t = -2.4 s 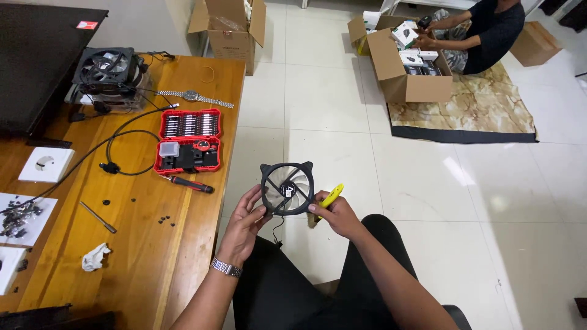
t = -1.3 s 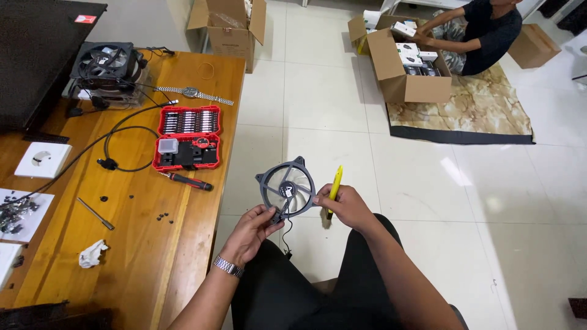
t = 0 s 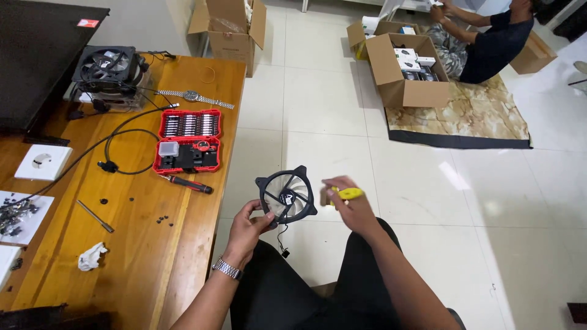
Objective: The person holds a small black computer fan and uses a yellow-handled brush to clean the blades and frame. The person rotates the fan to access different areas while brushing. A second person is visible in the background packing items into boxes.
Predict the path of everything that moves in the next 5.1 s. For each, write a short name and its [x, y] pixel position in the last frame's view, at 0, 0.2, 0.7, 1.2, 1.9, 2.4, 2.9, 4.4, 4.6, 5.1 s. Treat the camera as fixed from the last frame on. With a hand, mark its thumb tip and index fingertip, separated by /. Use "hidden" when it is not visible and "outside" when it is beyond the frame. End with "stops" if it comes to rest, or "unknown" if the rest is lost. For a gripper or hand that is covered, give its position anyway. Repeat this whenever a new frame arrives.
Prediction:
yellow-handled brush: [340, 194] [345, 191] [330, 200] [322, 206] [327, 199] [324, 202] [322, 204] [326, 199] [326, 203] [321, 202]
left hand: [273, 214]/[269, 204] [274, 214]/[270, 205] [273, 212]/[270, 206] [272, 212]/[268, 204] [273, 213]/[269, 203] [273, 211]/[264, 199] [273, 213]/[265, 200] [273, 211]/[262, 196] stops
right hand: [331, 190]/[324, 183] [335, 188]/[329, 175] [319, 202]/[312, 192] [312, 205]/[303, 199] [313, 198]/[305, 192] [314, 202]/[306, 198] [312, 201]/[303, 196] [315, 198]/[314, 188] [314, 203]/[313, 193] [310, 201]/[306, 190]

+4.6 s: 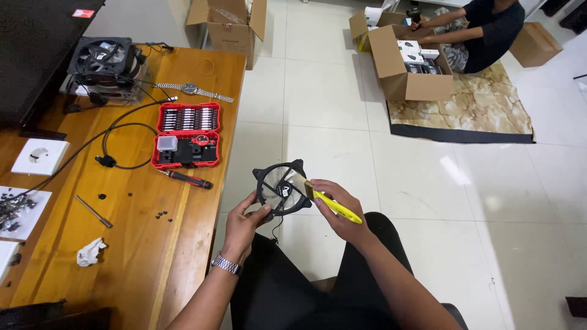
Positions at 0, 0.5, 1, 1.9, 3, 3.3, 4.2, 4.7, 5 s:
yellow-handled brush: [327, 200] [322, 198] [318, 199] [327, 194] [325, 191] [326, 183] [316, 201] stops
right hand: [315, 199]/[314, 189] [310, 198]/[307, 187] [307, 198]/[301, 188] [315, 196]/[312, 189] [315, 192]/[311, 185] [320, 185]/[318, 177] [310, 202]/[304, 198] [313, 199]/[310, 198] [315, 202]/[310, 201]

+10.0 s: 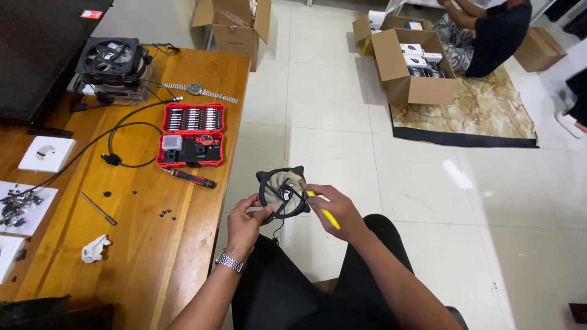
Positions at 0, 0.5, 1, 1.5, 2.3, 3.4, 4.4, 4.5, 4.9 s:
yellow-handled brush: [316, 202] [342, 180] [327, 196] [321, 203] [323, 204] [326, 199] [333, 196] stops
right hand: [310, 204]/[306, 205] [339, 182]/[338, 179] [319, 201]/[316, 198] [316, 206]/[313, 206] [320, 209]/[317, 209] [317, 199]/[315, 199] [325, 202]/[325, 195] [328, 202]/[329, 195] [325, 198]/[323, 192]

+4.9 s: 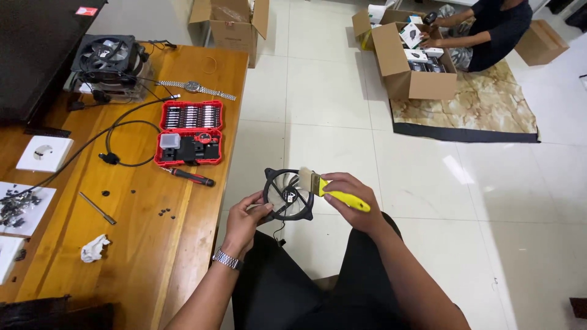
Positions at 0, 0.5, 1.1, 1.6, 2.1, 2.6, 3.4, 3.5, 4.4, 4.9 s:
yellow-handled brush: [333, 191] [325, 209] [321, 203] [317, 202] [322, 197] [330, 192] [325, 195] [336, 194] stops
right hand: [324, 196]/[322, 190] [323, 212]/[318, 212] [317, 209]/[313, 209] [312, 208]/[308, 209] [312, 200]/[311, 198] [324, 196]/[322, 198] [320, 200]/[317, 198] [325, 194]/[322, 192] stops

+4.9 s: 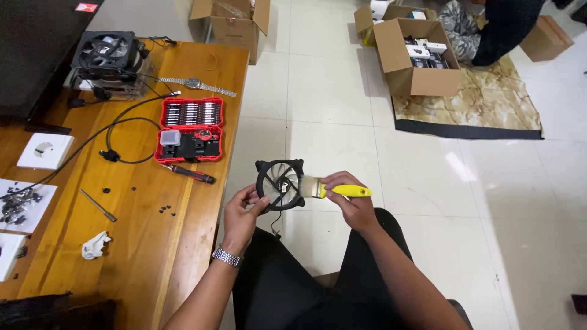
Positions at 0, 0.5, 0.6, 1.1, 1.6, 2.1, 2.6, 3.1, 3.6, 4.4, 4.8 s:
black computer fan: [280, 185] [281, 184] [281, 184] [283, 187] [287, 187] [285, 187] [280, 183] [287, 187] [279, 181] [293, 190] [291, 186]
yellow-handled brush: [334, 190] [315, 192] [305, 201] [313, 178] [329, 170] [338, 168] [331, 179] [319, 175] [306, 200] [331, 186] [328, 186]
right hand: [326, 191]/[326, 190] [306, 194]/[307, 193] [297, 207]/[299, 204] [307, 182]/[308, 177] [322, 171]/[324, 170] [329, 169]/[331, 166] [322, 180]/[324, 178] [311, 178]/[313, 174] [296, 206]/[298, 203] [315, 185]/[319, 189] [312, 184]/[312, 191]

